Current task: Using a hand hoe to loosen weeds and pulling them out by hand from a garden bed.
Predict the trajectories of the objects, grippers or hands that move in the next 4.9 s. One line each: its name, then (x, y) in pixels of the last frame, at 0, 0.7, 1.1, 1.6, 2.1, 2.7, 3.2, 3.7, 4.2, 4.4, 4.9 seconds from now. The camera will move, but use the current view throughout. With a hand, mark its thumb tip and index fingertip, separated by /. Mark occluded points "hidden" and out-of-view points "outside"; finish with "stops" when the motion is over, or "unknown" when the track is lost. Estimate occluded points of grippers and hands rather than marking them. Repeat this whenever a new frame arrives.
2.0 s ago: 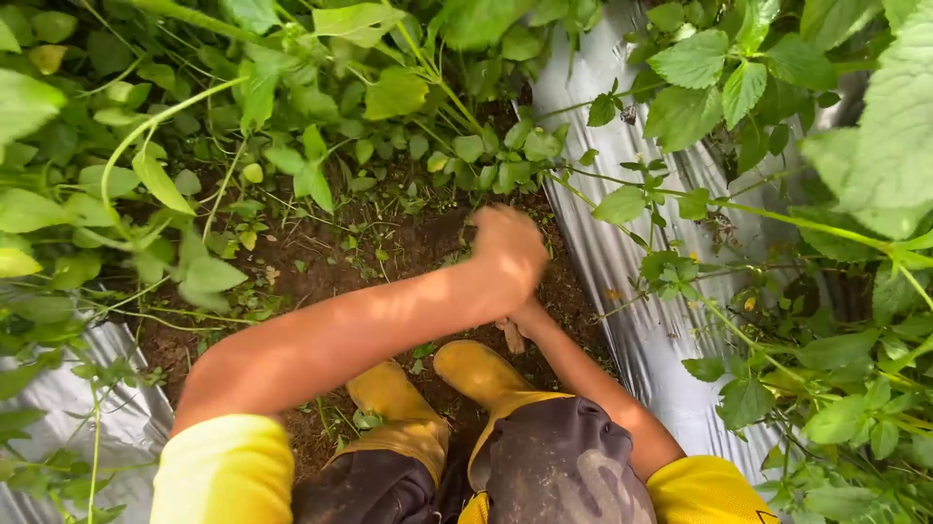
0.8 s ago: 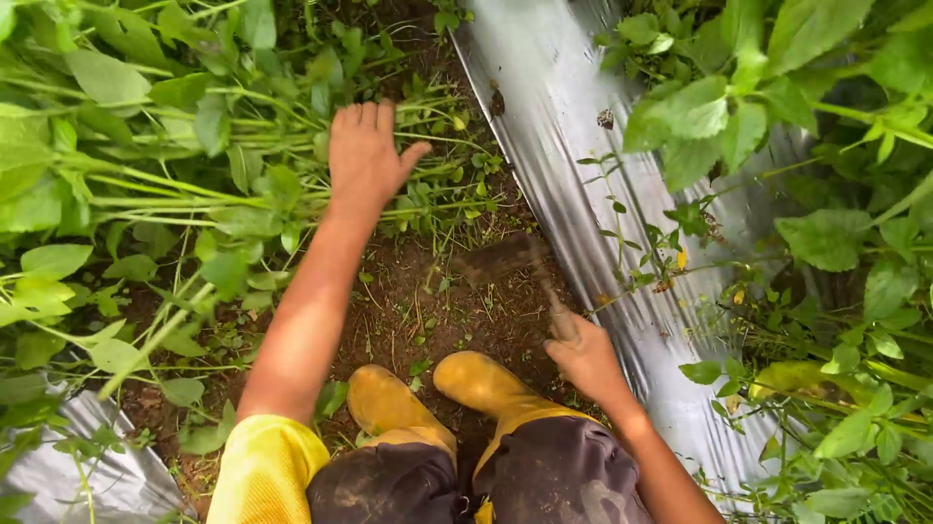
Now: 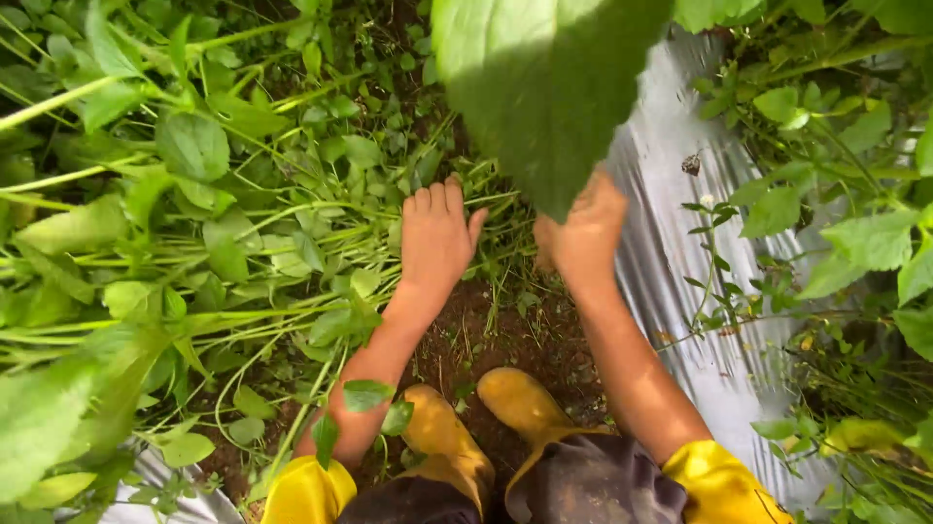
hand hoe with wooden handle: hidden hidden (701, 148) (730, 192) (661, 190) (592, 219) (559, 243) (553, 266) (598, 277) (576, 283) (628, 273)
bunch of long-stemmed leafy weeds: (343, 240) (331, 253) (332, 257) (333, 276) (331, 275) (315, 268) (321, 264) (326, 271) (315, 264) (307, 264) (299, 264)
left hand: (486, 212)/(449, 184) (478, 211)/(448, 196) (473, 222)/(445, 207) (471, 230)/(443, 222) (489, 267)/(441, 225) (431, 253)/(429, 222) (431, 252)/(430, 224) (430, 241)/(431, 220) (422, 241)/(427, 221) (422, 242)/(429, 221) (423, 255)/(426, 218)
right hand: (541, 210)/(559, 199) (537, 236)/(532, 249) (582, 175)/(599, 190) (636, 210)/(654, 230) (593, 253)/(598, 261) (565, 282)/(570, 276) (537, 304)/(538, 303) (546, 315)/(549, 318) (563, 315)/(568, 318) (555, 331)/(559, 338) (584, 332)/(585, 334)

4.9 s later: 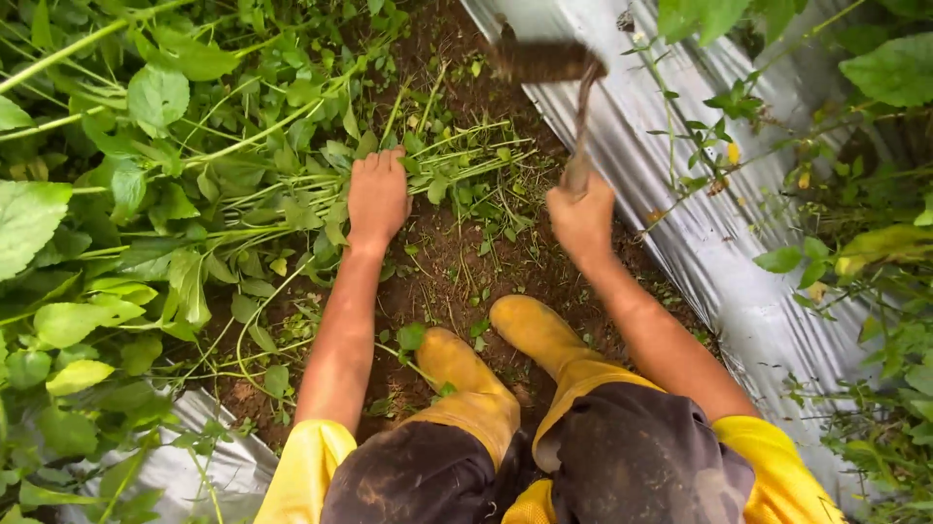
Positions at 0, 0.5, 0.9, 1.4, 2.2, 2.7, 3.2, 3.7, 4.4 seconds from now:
hand hoe with wooden handle: (582, 124) (562, 195) (595, 137) (485, 92) (510, 18) (513, 38) (513, 39) (441, 65) (452, 74)
bunch of long-stemmed leafy weeds: (292, 211) (300, 190) (299, 192) (291, 205) (289, 213) (288, 222) (281, 235) stops
left hand: (407, 192)/(399, 150) (414, 194)/(409, 156) (411, 179)/(404, 151) (406, 185)/(403, 162) (408, 199)/(399, 170) (407, 207)/(398, 180) (401, 224)/(393, 197) (399, 211)/(371, 161) (402, 218)/(375, 168)
right hand: (558, 199)/(558, 199) (565, 250)/(562, 256) (581, 211)/(582, 206) (479, 156)/(480, 153) (481, 110)/(487, 107) (491, 120)/(493, 113) (492, 111)/(495, 101) (445, 125)/(440, 119) (459, 110)/(453, 106)

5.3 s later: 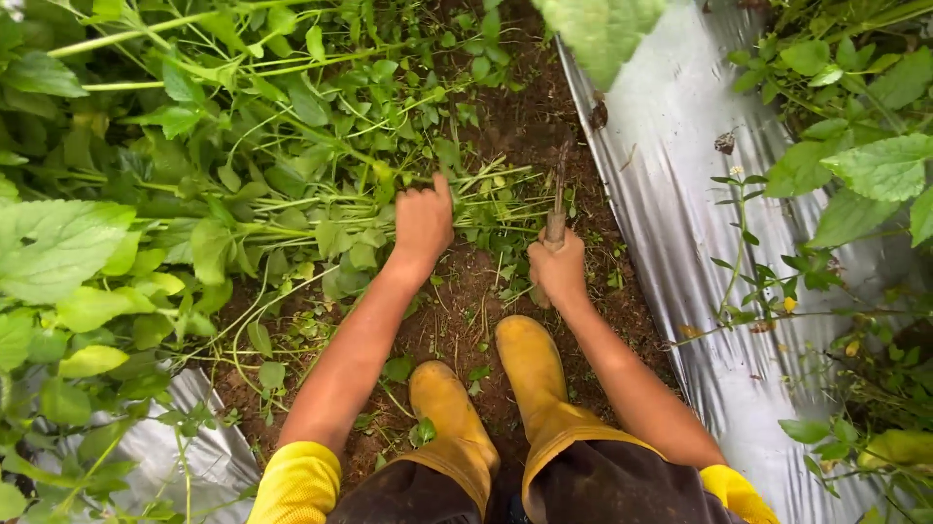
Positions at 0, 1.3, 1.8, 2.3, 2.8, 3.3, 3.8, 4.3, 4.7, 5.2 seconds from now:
hand hoe with wooden handle: (558, 196) (559, 235) (561, 245) (551, 226) (543, 199) (538, 160) (548, 211) (603, 195) (626, 190) (585, 194)
bunch of long-stemmed leafy weeds: (335, 218) (308, 283) (224, 340) (190, 364) (303, 423) (264, 385) stops
left hand: (436, 220)/(437, 183) (439, 283)/(439, 278) (390, 369)/(376, 349) (367, 420)/(369, 432) (367, 519)/outside (476, 244)/(445, 231) (520, 233)/(470, 217) (475, 225)/(471, 223) (471, 231)/(465, 230) (477, 236)/(462, 237)
right hand: (536, 250)/(538, 245) (533, 284)/(546, 286) (536, 300)/(551, 303) (533, 279)/(543, 277) (520, 238)/(529, 245) (519, 217)/(523, 215) (533, 267)/(538, 264) (554, 246)/(563, 243) (567, 241)/(575, 235) (543, 253)/(551, 248)

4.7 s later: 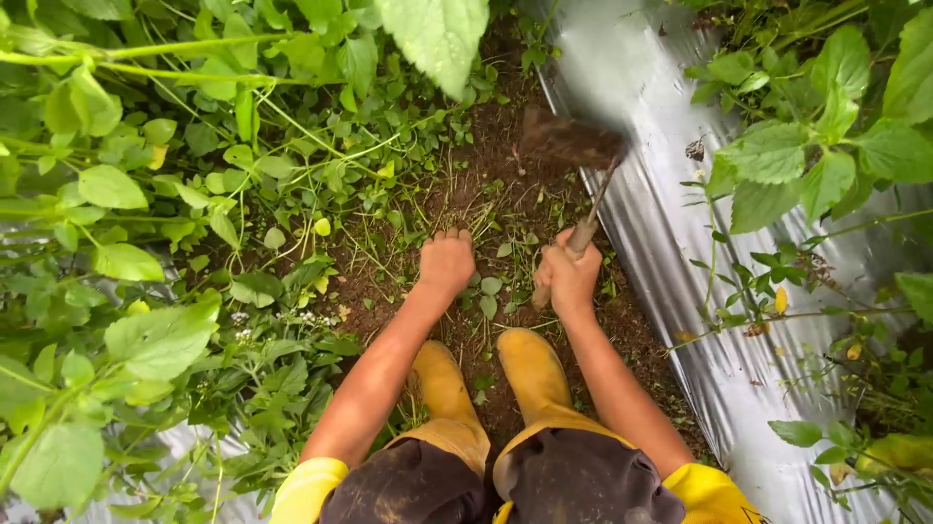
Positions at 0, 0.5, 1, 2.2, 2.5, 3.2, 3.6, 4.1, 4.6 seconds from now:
hand hoe with wooden handle: (596, 204) (555, 208) (567, 210) (543, 207) (548, 233) (547, 231) (494, 229) (466, 256) (499, 205)
left hand: (466, 248)/(462, 248) (470, 253)/(457, 255) (472, 251)/(455, 252) (448, 305)/(437, 303) (428, 286)/(419, 295) (425, 277)/(406, 277) (415, 285)/(409, 283) (440, 313)/(437, 305) (391, 309)/(395, 294)
right hand: (545, 254)/(551, 247) (520, 264)/(527, 259) (528, 259)/(539, 260) (511, 256)/(517, 259) (525, 282)/(531, 276) (524, 283)/(528, 280) (490, 280)/(490, 273) (468, 303)/(467, 300) (482, 266)/(483, 263)

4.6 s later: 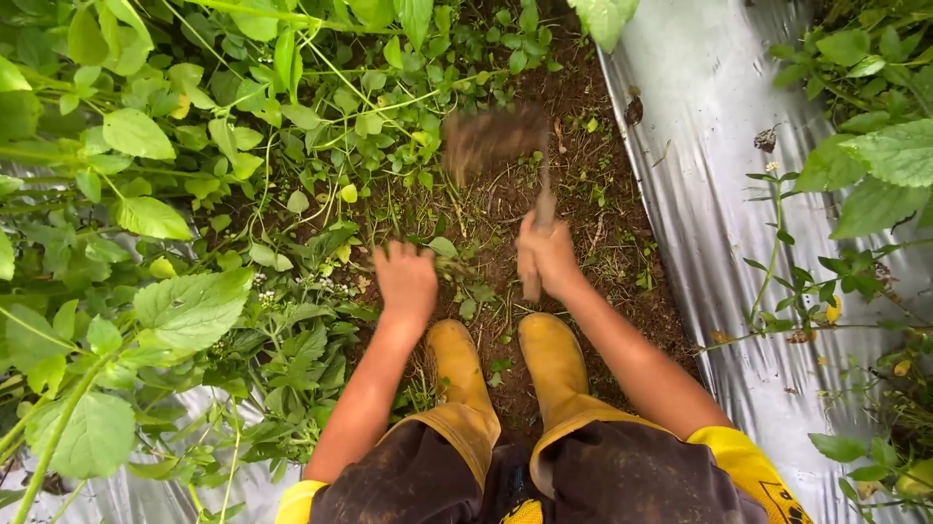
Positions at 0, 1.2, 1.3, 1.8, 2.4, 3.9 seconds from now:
hand hoe with wooden handle: (545, 182) (591, 265) (591, 291) (617, 194) (627, 188) (651, 196)
left hand: (420, 282)/(424, 267) (531, 314)/(499, 294) (535, 319)/(506, 301) (538, 277)/(534, 276) (585, 183)/(565, 192) (564, 212)/(558, 223)
right hand: (521, 245)/(523, 243) (579, 306)/(585, 310) (583, 335)/(587, 338) (589, 253)/(593, 251) (592, 240)/(598, 242) (600, 241)/(601, 248)

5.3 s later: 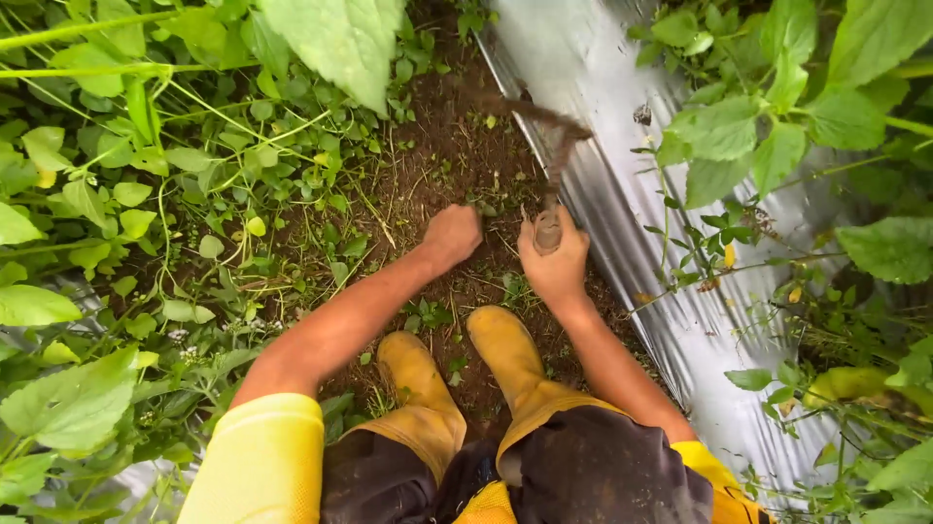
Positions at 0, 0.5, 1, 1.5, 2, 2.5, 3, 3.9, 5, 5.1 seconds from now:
hand hoe with wooden handle: (555, 178) (523, 197) (518, 195) (555, 191) (530, 187) (556, 185) (579, 185) (601, 200) (581, 195) (584, 191)
left hand: (475, 240)/(469, 252) (486, 216)/(458, 237) (468, 237)/(446, 246) (465, 242)/(451, 234) (477, 212)/(469, 207) (501, 193)/(499, 161) (488, 183)/(489, 174) (486, 172)/(491, 166) (482, 182)/(473, 189) (482, 181)/(473, 190)
right hand: (527, 234)/(534, 240) (527, 247)/(528, 235) (518, 252)/(517, 242) (535, 237)/(535, 236) (528, 236)/(530, 237) (544, 236)/(551, 249) (551, 242)/(559, 260) (570, 247)/(575, 255) (550, 245)/(558, 253) (552, 247)/(560, 254)

